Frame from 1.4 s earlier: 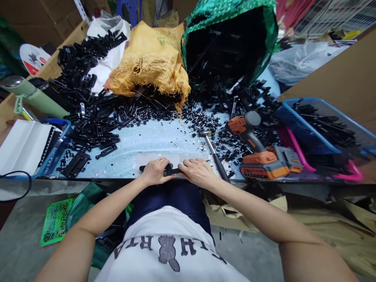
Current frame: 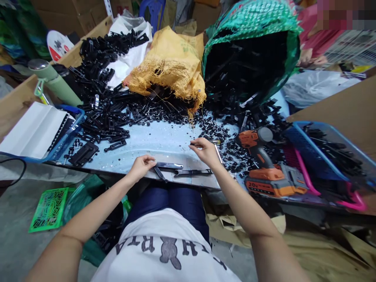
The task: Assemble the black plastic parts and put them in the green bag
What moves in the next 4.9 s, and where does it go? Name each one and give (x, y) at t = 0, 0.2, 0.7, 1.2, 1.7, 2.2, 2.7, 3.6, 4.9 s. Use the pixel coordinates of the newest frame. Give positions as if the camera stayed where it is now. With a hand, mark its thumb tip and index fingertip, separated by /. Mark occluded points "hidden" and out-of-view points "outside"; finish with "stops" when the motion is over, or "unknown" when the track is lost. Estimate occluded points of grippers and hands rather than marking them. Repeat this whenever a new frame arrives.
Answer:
black plastic channel housing: (169, 165) (169, 165) (177, 167) (175, 169) (171, 165) (177, 210) (166, 142) (161, 134) (161, 134)
long black plastic lever: (193, 172) (193, 172) (185, 175) (189, 174) (184, 169) (197, 214) hidden hidden hidden
left hand: (157, 164)/(154, 161) (155, 164)/(150, 156) (179, 169)/(174, 168) (177, 175)/(176, 165) (172, 158)/(164, 161) (166, 192)/(173, 198) (171, 148)/(168, 136) (140, 147)/(143, 150) (169, 160)/(171, 151)
right hand: (189, 146)/(190, 144) (185, 162)/(185, 159) (185, 167)/(181, 164) (184, 177)/(181, 166) (181, 172)/(191, 170) (203, 199)/(188, 201) (168, 116)/(170, 113) (183, 152)/(190, 143) (178, 159)/(174, 147)

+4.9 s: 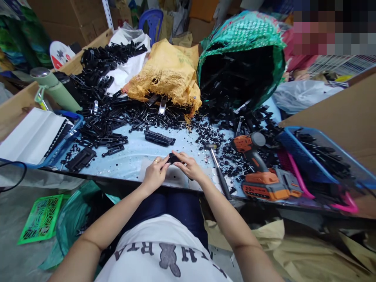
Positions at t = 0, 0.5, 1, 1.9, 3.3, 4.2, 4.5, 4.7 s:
black plastic channel housing: (178, 162) (182, 164) (178, 165) (175, 173) (171, 168) (172, 169) (171, 163) (171, 163)
short black plastic link: (168, 160) (162, 163) (167, 163) hidden hidden (154, 167) (164, 174) (164, 174)
long black plastic lever: hidden hidden hidden hidden (193, 178) (193, 171) (192, 167) (196, 150)
left hand: (167, 164)/(169, 156) (161, 165)/(163, 159) (170, 166)/(172, 158) (166, 167)/(175, 164) (171, 172)/(175, 164) (181, 174)/(178, 163) (168, 127)/(170, 126) (169, 127)/(170, 127)
right hand: (176, 163)/(171, 151) (182, 163)/(184, 152) (176, 165)/(172, 155) (225, 121)/(237, 117) (188, 179)/(188, 174) (187, 177)/(190, 174) (189, 174)/(191, 169) (191, 145)/(191, 143)

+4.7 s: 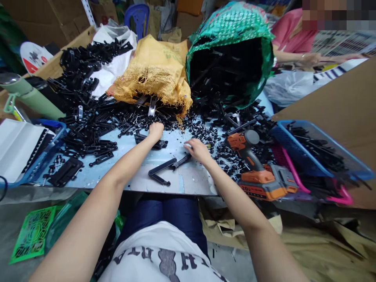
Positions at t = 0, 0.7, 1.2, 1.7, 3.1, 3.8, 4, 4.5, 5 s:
black plastic channel housing: (163, 166) (163, 166) (158, 172) (160, 171) (155, 175) (156, 175) (166, 175) (165, 182) (160, 232)
short black plastic link: (160, 179) (160, 179) (150, 183) (151, 183) (147, 176) (148, 174) hidden hidden hidden
long black plastic lever: (183, 161) (172, 186) (172, 186) (172, 186) (172, 186) (172, 186) (166, 199) (170, 202) (165, 252)
left hand: (160, 130)/(161, 130) (141, 167)/(141, 167) (143, 168)/(141, 169) (148, 169)/(147, 165) (150, 181)/(146, 182) (153, 182)/(148, 183) (158, 185)/(157, 175) (163, 174)/(155, 177) (148, 218)/(151, 224)
right hand: (184, 147)/(184, 145) (187, 150)/(189, 149) (180, 157)/(182, 156) (177, 166)/(179, 164) (149, 176)/(141, 167) (155, 176)/(145, 167) (169, 184)/(170, 170) (180, 188)/(189, 186) (177, 212)/(173, 218)

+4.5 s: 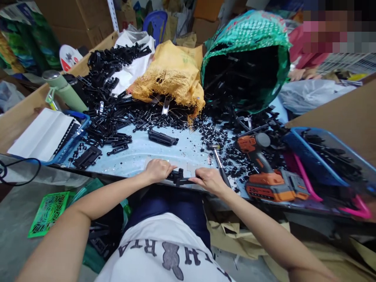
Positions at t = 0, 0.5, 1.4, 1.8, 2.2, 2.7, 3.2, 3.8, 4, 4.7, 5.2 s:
black plastic channel housing: (175, 175) (172, 212) (163, 172) (179, 206) (169, 145) stops
long black plastic lever: (187, 181) (189, 206) (171, 164) (181, 193) hidden hidden hidden hidden hidden hidden hidden
black plastic channel housing: hidden hidden hidden hidden hidden (191, 142) (192, 140) (212, 130) (193, 168) (183, 170) (182, 166)
short black plastic link: hidden hidden hidden hidden hidden hidden hidden (163, 164) (157, 165) (169, 160) (174, 163)
left hand: (175, 166)/(166, 169) (166, 195)/(165, 204) (161, 170)/(152, 173) (166, 204)/(177, 187) (171, 148)/(169, 136) (120, 134)/(123, 133) (125, 133)/(125, 131) (160, 167)/(162, 161) (154, 169)/(154, 164) (168, 160)/(171, 157) (174, 162)/(177, 153)
right hand: (190, 179)/(198, 180) (188, 197)/(183, 204) (176, 184)/(183, 174) unknown

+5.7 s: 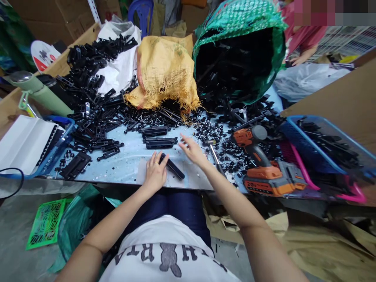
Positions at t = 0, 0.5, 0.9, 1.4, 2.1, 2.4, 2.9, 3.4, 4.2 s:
short black plastic link: (162, 158) (161, 171) (160, 184) (154, 172) (151, 172) (151, 172) (149, 172) (155, 167) (161, 178)
long black plastic lever: hidden hidden (200, 147) (192, 184) (185, 184) (186, 182) (186, 179) (192, 177) (197, 180)
left hand: (165, 167)/(170, 155) (162, 169)/(166, 165) (164, 158)/(164, 150) (179, 165)/(179, 162) (169, 163)/(163, 144) (175, 165)/(171, 149) (180, 183)/(174, 172) (190, 175)/(186, 161) (159, 158)/(160, 159)
right hand: (179, 144)/(178, 134) (216, 108)/(222, 105) (196, 152)/(196, 144) (194, 177)/(182, 180) (190, 188)/(189, 181) (190, 187)/(191, 181) (191, 181)/(195, 178) (193, 182)/(196, 177) (204, 156)/(198, 153)

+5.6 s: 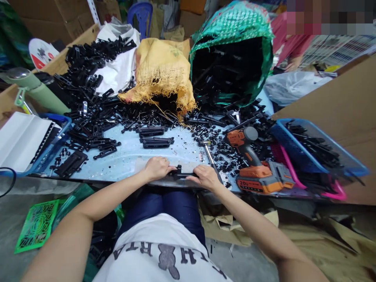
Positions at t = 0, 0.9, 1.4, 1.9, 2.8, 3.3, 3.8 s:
black plastic channel housing: (175, 170) (155, 149) (156, 150) (153, 148) stops
black plastic channel housing: hidden hidden (170, 121) (167, 142) (170, 169) (170, 173) (175, 166)
short black plastic link: hidden hidden hidden hidden (153, 164) (158, 166) (166, 164)
left hand: (176, 169)/(165, 169) (163, 153)/(160, 138) (153, 157)/(153, 142) (166, 151)/(168, 147) (150, 167)/(151, 159) (161, 168)/(163, 163) (166, 167)/(168, 160)
right hand: (188, 179)/(197, 177) (176, 121)/(173, 119) (167, 122)/(169, 118) (181, 123)/(170, 131) (167, 154)/(164, 164) (168, 160)/(163, 158) (171, 167)/(167, 157)

